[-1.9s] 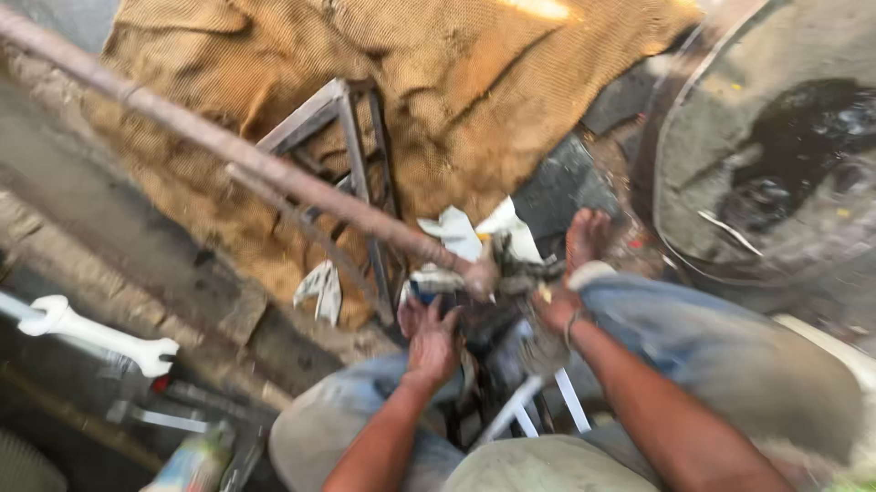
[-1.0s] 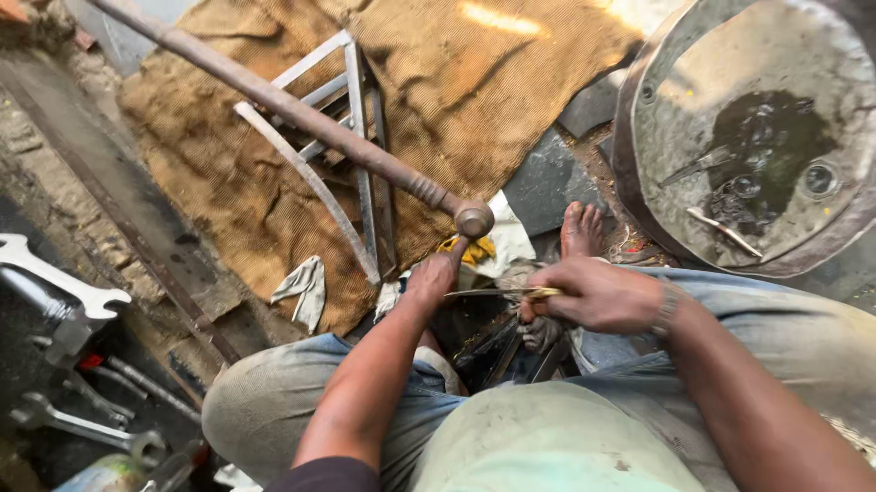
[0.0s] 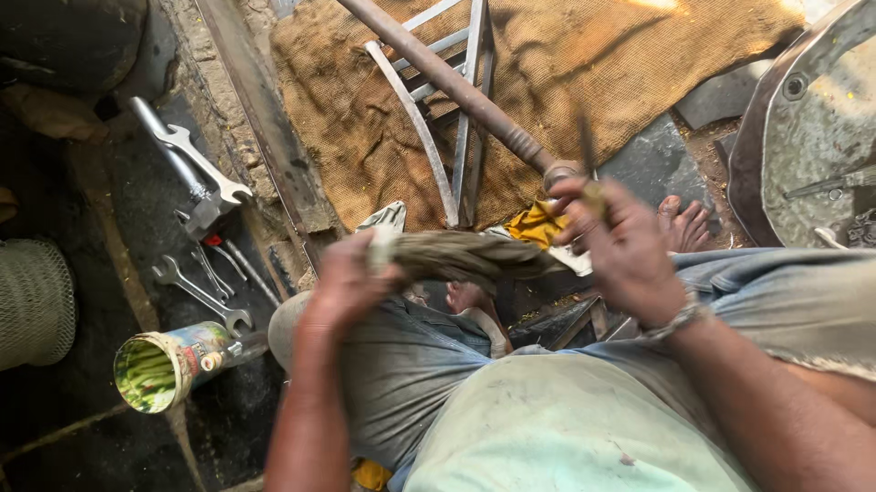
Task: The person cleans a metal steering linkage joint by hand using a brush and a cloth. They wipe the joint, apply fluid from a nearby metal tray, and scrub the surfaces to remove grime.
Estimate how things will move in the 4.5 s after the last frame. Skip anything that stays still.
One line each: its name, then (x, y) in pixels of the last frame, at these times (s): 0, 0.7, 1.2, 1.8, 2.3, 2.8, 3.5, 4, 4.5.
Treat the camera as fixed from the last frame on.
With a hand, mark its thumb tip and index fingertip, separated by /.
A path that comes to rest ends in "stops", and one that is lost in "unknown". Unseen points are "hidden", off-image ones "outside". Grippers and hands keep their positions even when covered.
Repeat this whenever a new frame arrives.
knife with pale yellow handle: (591, 184) (564, 187) (538, 137) (661, 116) (631, 131) (632, 124) (618, 98) (587, 110) (583, 90)
dirty grey-brown rag: (452, 257) (389, 234) stops
left hand: (391, 267)/(391, 241) (466, 184)/(443, 139) (474, 185)/(486, 186) (499, 151)/(505, 150) (473, 124)/(489, 116) (498, 113)/(501, 116) (498, 115)/(500, 121) stops
right hand: (570, 209)/(554, 196) (594, 200)/(591, 181) (538, 161)/(529, 150) (606, 130)/(606, 124) (580, 139)/(582, 132) (586, 127)/(590, 125) (573, 122)/(575, 119) (547, 139)/(548, 137) (548, 122)/(551, 120)

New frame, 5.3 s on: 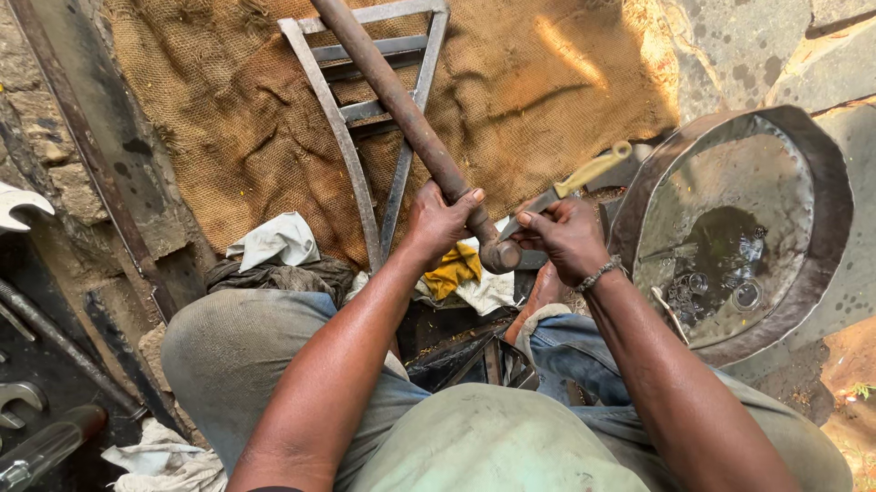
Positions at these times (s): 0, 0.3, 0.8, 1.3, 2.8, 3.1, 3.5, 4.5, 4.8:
knife with pale yellow handle: (563, 189) (538, 188) (551, 179) (545, 185) (580, 210) (598, 218) (600, 251) (569, 239) (600, 240)
right hand: (522, 216)/(518, 215) (499, 226)/(497, 226) (516, 209)/(516, 214) (508, 217)/(507, 221) (523, 229)/(519, 227) (546, 222)/(543, 218) (556, 243)/(552, 239) (526, 236)/(526, 234) (554, 234)/(549, 229)

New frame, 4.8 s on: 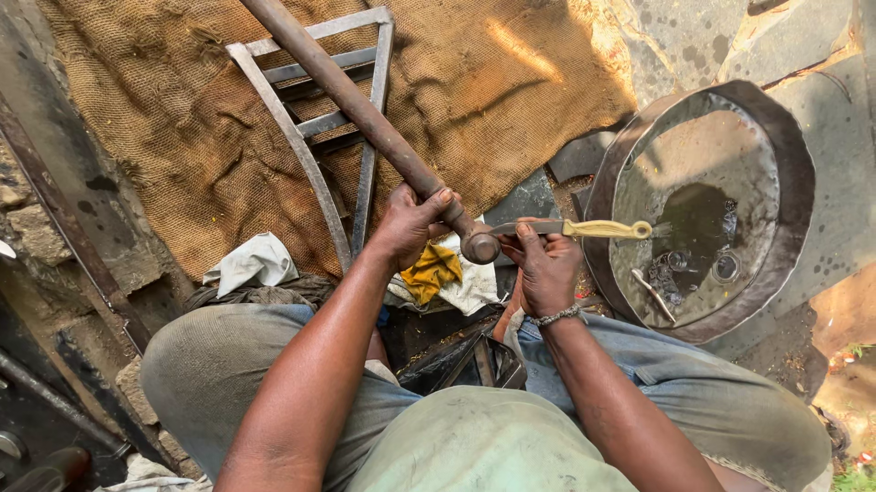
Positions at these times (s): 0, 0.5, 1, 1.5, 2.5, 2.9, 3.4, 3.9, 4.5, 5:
rusty steering linkage rod with ball joint: (360, 109) (360, 114) (362, 110) (366, 113) (362, 113) (352, 116) (338, 91) (349, 93) (359, 117) (364, 128)
knife with pale yellow handle: (569, 228) (520, 212) (495, 200) (557, 190) (579, 187) (556, 272) (596, 311) (551, 289) (527, 346) (490, 319)
left hand: (446, 191)/(444, 189) (445, 194)/(441, 191) (446, 191)/(443, 191) (446, 192)/(444, 190) (439, 193)/(439, 188) (447, 192)/(440, 195) (447, 188)/(444, 199) (433, 178)/(425, 193) stops
right hand: (525, 228)/(520, 223) (485, 233)/(481, 233) (477, 231)/(476, 230) (514, 211)/(508, 208) (530, 220)/(528, 215) (516, 265)/(510, 251) (559, 311)/(556, 285) (587, 295)/(567, 285) (524, 329)/(513, 305) (490, 323)/(479, 284)

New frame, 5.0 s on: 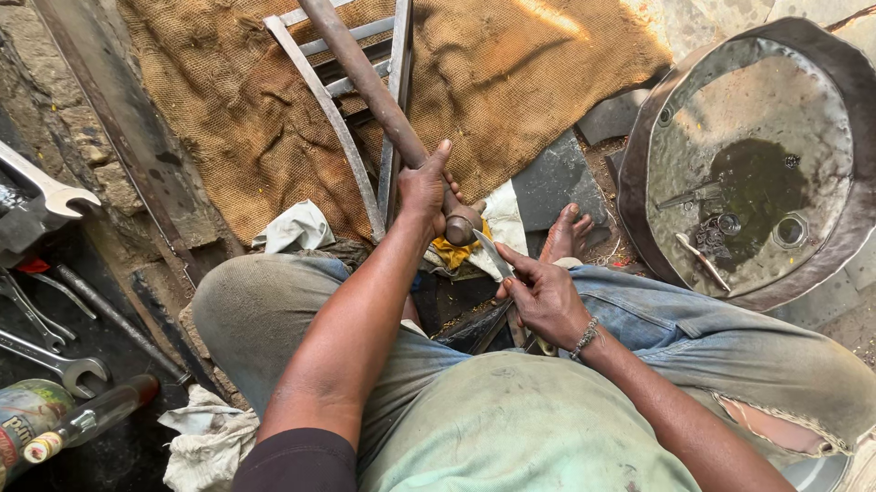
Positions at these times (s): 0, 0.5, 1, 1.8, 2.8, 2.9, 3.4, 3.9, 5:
knife with pale yellow handle: (509, 276) (492, 242) (505, 262) hidden hidden hidden hidden (510, 247) hidden
right hand: (510, 280)/(498, 242) (497, 251)/(486, 216) (513, 270)/(500, 238) (506, 259)/(487, 219) (523, 228)/(465, 207) (523, 225)/(465, 208) (497, 208)/(459, 208) (525, 268)/(507, 238) (505, 258)/(493, 225)

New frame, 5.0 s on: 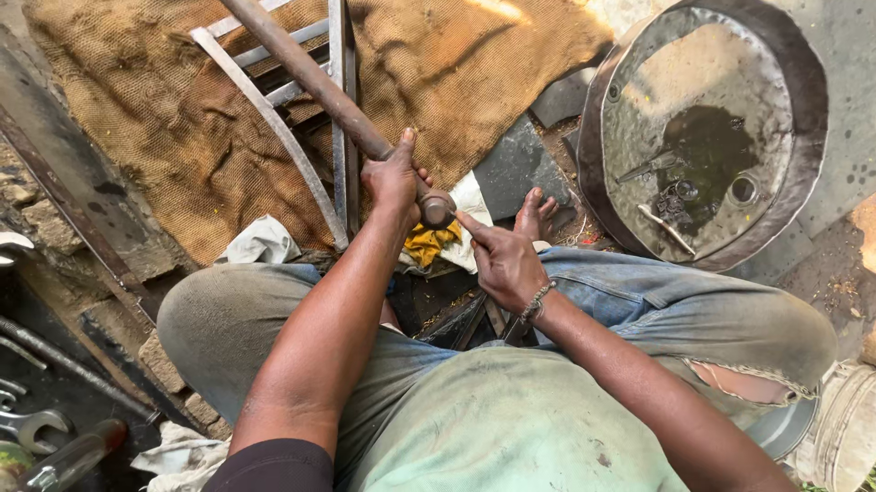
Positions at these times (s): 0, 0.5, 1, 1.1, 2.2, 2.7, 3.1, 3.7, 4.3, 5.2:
rusty steering linkage rod with ball joint: (327, 94) (333, 98) (337, 101) (336, 104) (332, 106) (336, 111) (333, 109) (344, 117) (333, 115) (326, 76)
knife with pale yellow handle: hidden (493, 268) (483, 283) (479, 275) (489, 275) (489, 271) (496, 242) (509, 190) (459, 210) (496, 245)
left hand: (409, 132)/(396, 149) (410, 132)/(397, 149) (411, 132)/(398, 149) (410, 132)/(399, 150) (406, 133)/(396, 150) (405, 134)/(393, 153) (406, 135)/(397, 155) (404, 145)/(422, 156) (404, 139)/(416, 154) (401, 127)/(400, 146)
right hand: (474, 246)/(459, 214) (475, 246)/(468, 216) (465, 246)/(458, 218) (459, 231)/(455, 205) (474, 241)/(466, 213) (460, 225)/(449, 197) (462, 202)/(429, 197) (454, 204)/(446, 200) (465, 215)/(459, 206) (465, 228)/(461, 214)

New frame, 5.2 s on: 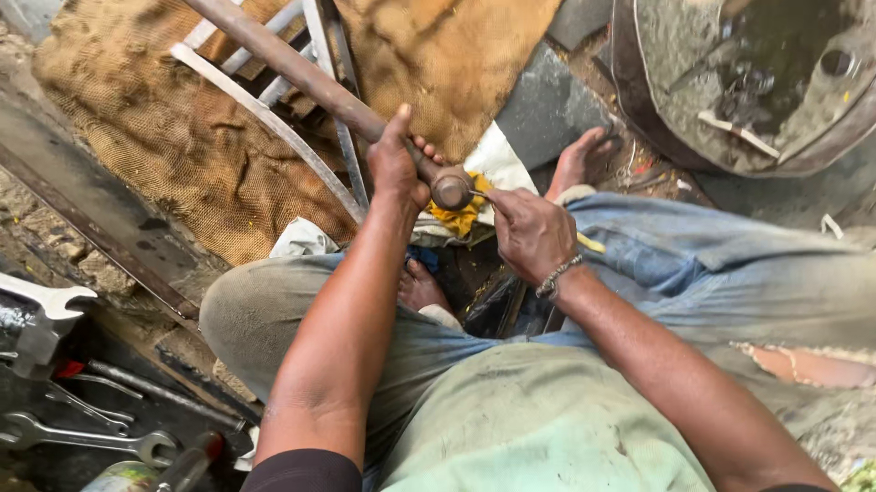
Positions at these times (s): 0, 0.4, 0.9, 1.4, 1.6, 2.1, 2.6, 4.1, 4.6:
rusty steering linkage rod with ball joint: (312, 82) (288, 68) (283, 61) (278, 55) (280, 58) (270, 48) (244, 32) (258, 42) (242, 37)
knife with pale yellow handle: (537, 219) (480, 210) (473, 204) (506, 293) (500, 271) (482, 208) (496, 207) (474, 202) (491, 227)
right hand: (497, 208)/(488, 194) (486, 220)/(480, 199) (484, 212)/(473, 191) (494, 280)/(482, 268) (519, 260)/(511, 213) (524, 252)/(492, 210) (526, 245)/(506, 205) (504, 240)/(483, 205) (508, 242)/(495, 216)

